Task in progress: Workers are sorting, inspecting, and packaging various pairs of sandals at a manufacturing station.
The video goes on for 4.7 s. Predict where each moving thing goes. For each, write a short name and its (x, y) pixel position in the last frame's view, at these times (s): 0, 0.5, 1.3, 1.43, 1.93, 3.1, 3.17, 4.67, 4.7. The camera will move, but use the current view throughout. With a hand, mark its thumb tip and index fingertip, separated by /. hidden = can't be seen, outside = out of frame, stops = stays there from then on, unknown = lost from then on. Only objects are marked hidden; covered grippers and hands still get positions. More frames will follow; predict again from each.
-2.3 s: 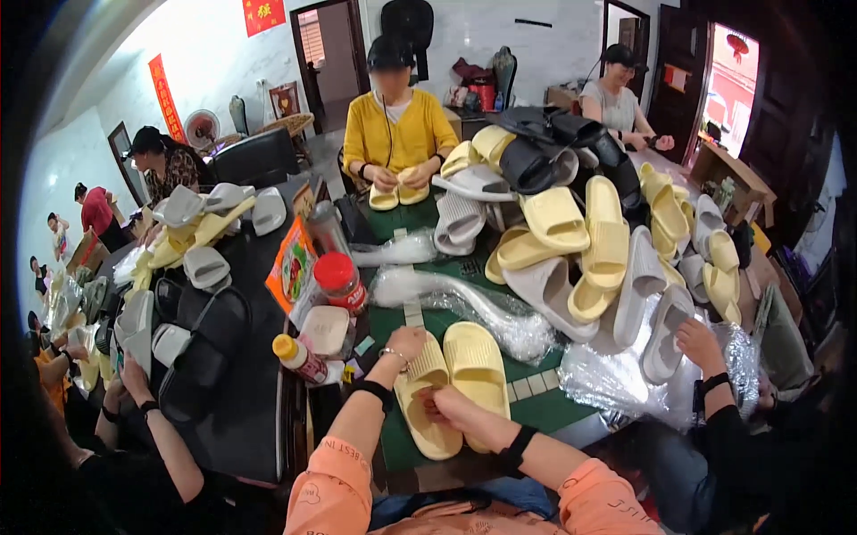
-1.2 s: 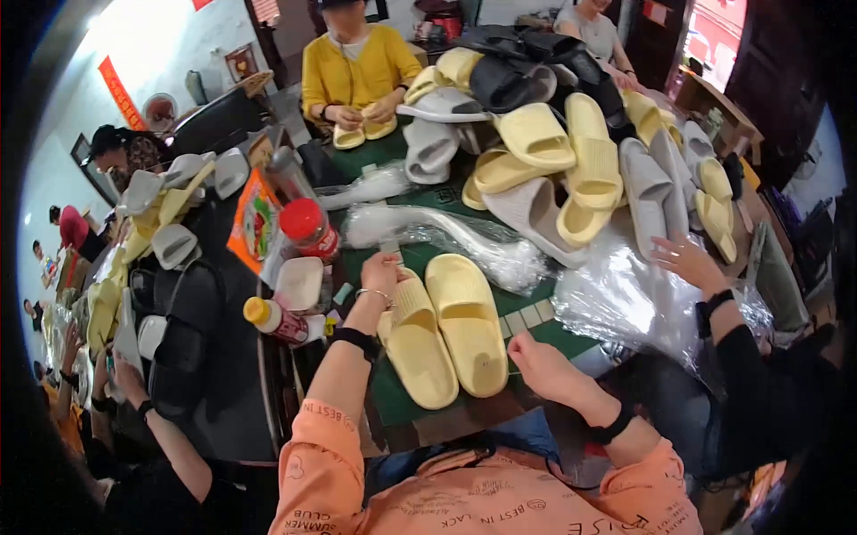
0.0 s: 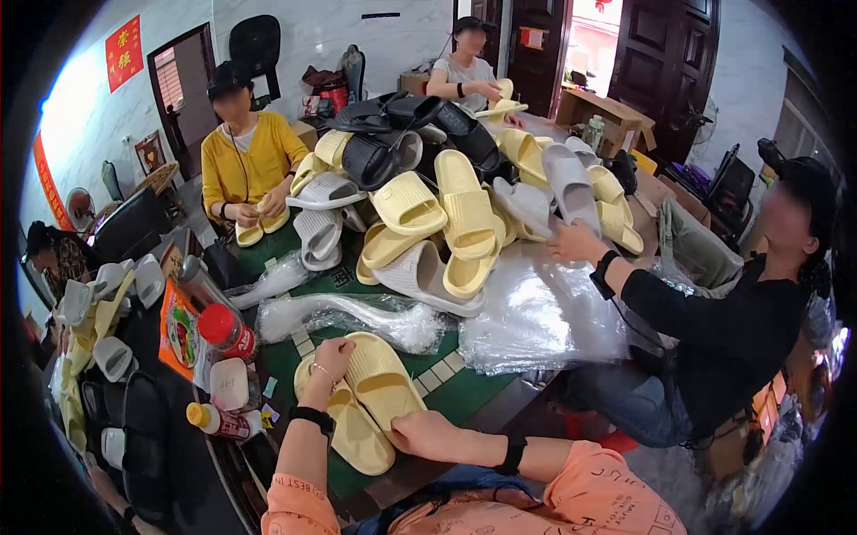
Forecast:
left hand: (349, 344)/(349, 344) (350, 341)/(354, 345) (351, 346)/(355, 348) (348, 346)/(353, 348) (347, 347)/(352, 350) (347, 348)/(349, 349) (346, 349)/(348, 350) (344, 332)/(343, 324) (338, 330)/(336, 321)
right hand: (394, 435)/(402, 434) (369, 397)/(367, 388) (364, 399)/(363, 397) (368, 404)/(369, 401) (355, 393)/(360, 395) (369, 426)/(363, 436) (367, 423)/(362, 433) (340, 333)/(341, 331) (342, 326)/(343, 324)

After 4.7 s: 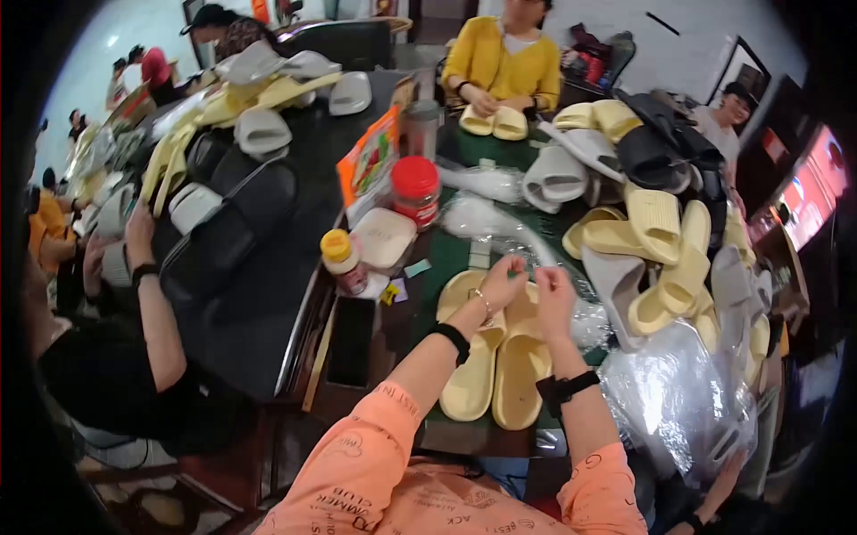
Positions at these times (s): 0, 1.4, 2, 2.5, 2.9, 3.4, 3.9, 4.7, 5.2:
pale yellow slide sandal: (469, 348) (469, 348) (469, 348) (469, 348) (469, 348) (469, 348) (469, 348) (500, 321) (720, 264)
pale yellow slide sandal: (522, 361) (522, 361) (522, 361) (522, 361) (522, 361) (522, 361) (522, 361) (552, 337) (732, 296)
thin clear plastic tie: (529, 270) (515, 269) (522, 271) (509, 275) (507, 270) (510, 272) hidden hidden hidden
left hand: (521, 273)/(523, 264) (510, 263)/(514, 264) (515, 268)/(518, 268) (504, 268)/(504, 272) (501, 267)/(502, 271) (499, 267)/(499, 270) (496, 277)/(498, 279) (524, 418)/(534, 388) (438, 280)/(395, 220)
right hand: (533, 274)/(533, 273) (522, 278)/(521, 282) (523, 279)/(522, 280) (516, 278)/(514, 280) (508, 275)/(506, 278) (515, 275)/(513, 276) (515, 323)/(520, 316) (503, 345)/(516, 320) (730, 290)/(730, 287)

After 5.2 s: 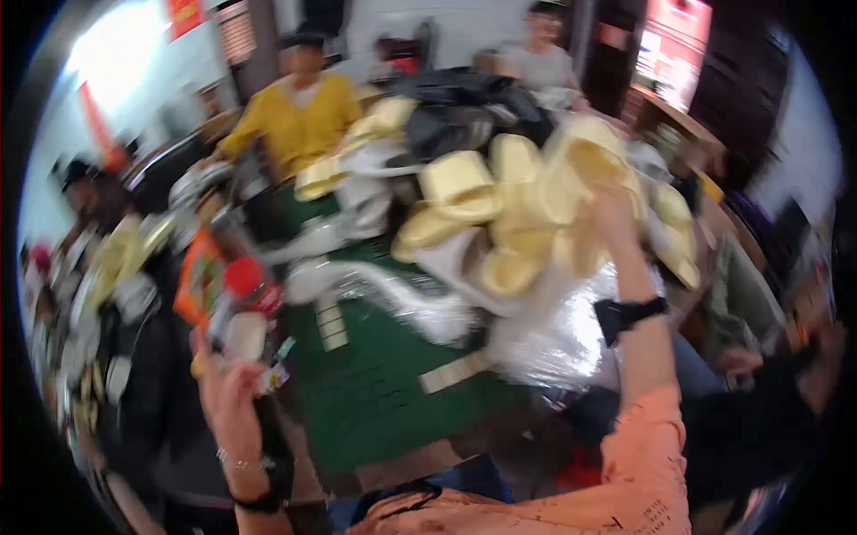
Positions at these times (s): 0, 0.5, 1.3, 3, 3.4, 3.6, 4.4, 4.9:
pale yellow slide sandal: (564, 181) (582, 213) (644, 352) stops
pale yellow slide sandal: (597, 201) (590, 263) (631, 338) stops
black slide sandal: hidden hidden hidden (574, 325) (402, 379) (395, 379) (390, 374) (390, 374)
black slide sandal: hidden hidden hidden (425, 396) (361, 430) (354, 423) (339, 404) (339, 404)
left hand: (236, 367)/(204, 334) (171, 378)/(138, 351) (132, 363)/(120, 341) (364, 382)/(364, 364) (344, 406)/(348, 332) (344, 386)/(350, 329) (457, 370)/(462, 344) (446, 364)/(449, 327)
right hand: (589, 198)/(589, 194) (585, 246)/(583, 244) outside (516, 379)/(506, 342) (422, 375)/(422, 366) (411, 375)/(422, 369) (470, 330)/(473, 330) (597, 345)/(590, 344)

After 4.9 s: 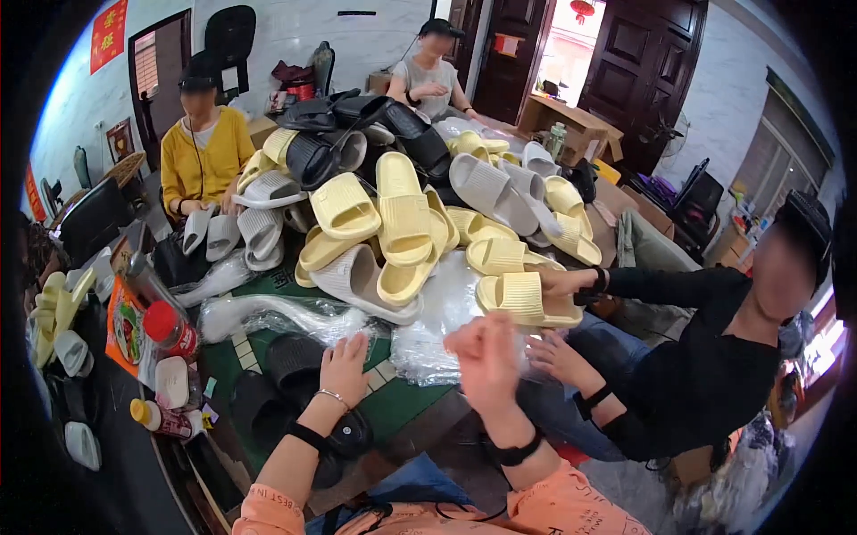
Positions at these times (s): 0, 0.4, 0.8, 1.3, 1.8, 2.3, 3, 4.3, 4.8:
black slide sandal: (315, 388) (315, 388) (315, 388) (315, 388) (315, 388) (315, 388) (323, 395) (338, 416) (338, 416)
black slide sandal: (274, 425) (274, 425) (274, 425) (274, 425) (298, 423) (295, 440) stops
thin clear plastic tie: hidden (388, 379) (343, 410) (298, 436) (272, 411) (331, 406) (317, 402) (267, 341) (266, 340)
left hand: (370, 375)/(367, 338) (368, 379)/(377, 372) (341, 420)/(338, 420) (235, 364)/(242, 370) (266, 366)/(265, 371) (261, 338)/(263, 337) (296, 350)/(293, 351) (256, 338)/(265, 336) (258, 343)/(265, 348)
right hand: (499, 329)/(493, 330) (409, 391)/(408, 377) (348, 416)/(350, 401) (321, 451)/(328, 467) (271, 408)/(272, 417) (360, 414)/(361, 411) (328, 408)/(331, 405) (267, 352)/(271, 350) (269, 340)/(275, 335)

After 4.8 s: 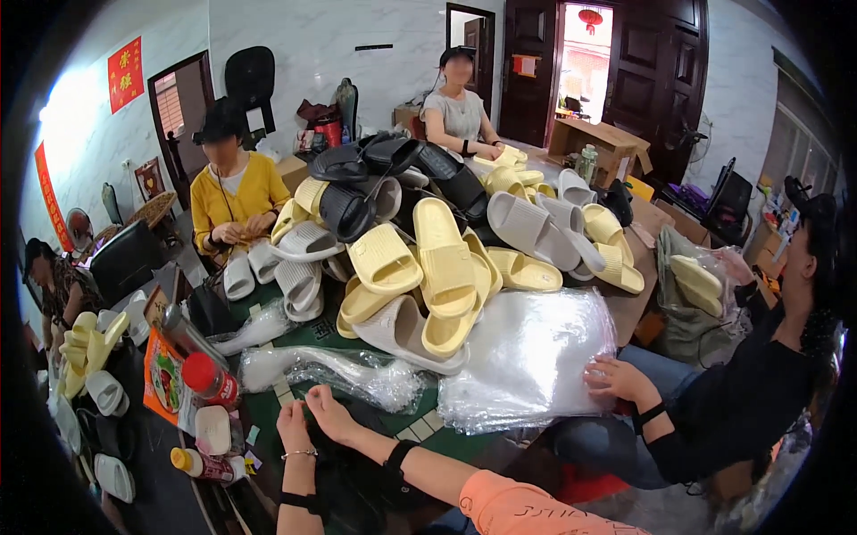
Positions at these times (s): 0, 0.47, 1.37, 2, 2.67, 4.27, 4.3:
black slide sandal: (378, 472) (378, 472) (378, 472) (378, 472) (378, 472) (372, 431) (376, 426)
black slide sandal: (337, 492) (337, 492) (337, 492) (337, 492) (337, 492) (331, 454) (328, 444)
left hand: (297, 400)/(303, 404) (295, 405)/(301, 408) (293, 403)/(299, 405) (297, 403)/(302, 403) (300, 402)/(304, 404) (290, 406)/(284, 398) (292, 407)/(283, 396)
right hand: (308, 398)/(313, 392) (308, 406)/(313, 406) (310, 406)/(313, 405) (311, 405)/(315, 406) (311, 404)/(315, 405) (344, 469)/(338, 452) (351, 464)/(346, 447)

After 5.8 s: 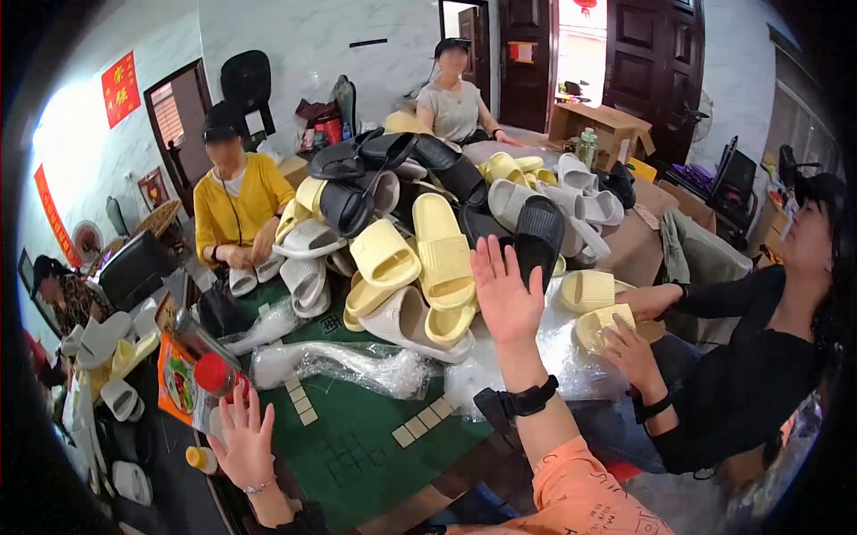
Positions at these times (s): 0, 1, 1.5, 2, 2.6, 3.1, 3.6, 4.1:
left hand: (204, 427)/(221, 395) (81, 405)/(84, 388) (112, 435)/(117, 417) (219, 515)/(214, 503) (236, 505)/(246, 512) (238, 491)/(248, 499) (222, 481)/(234, 492) (163, 501)/(169, 493)
right hand: (541, 264)/(509, 242) (518, 311)/(503, 304) (515, 310)/(505, 318) (275, 463)/(267, 489) (379, 284)/(378, 260) (573, 343)/(581, 342) (514, 235)/(528, 250) (396, 399)/(419, 407)

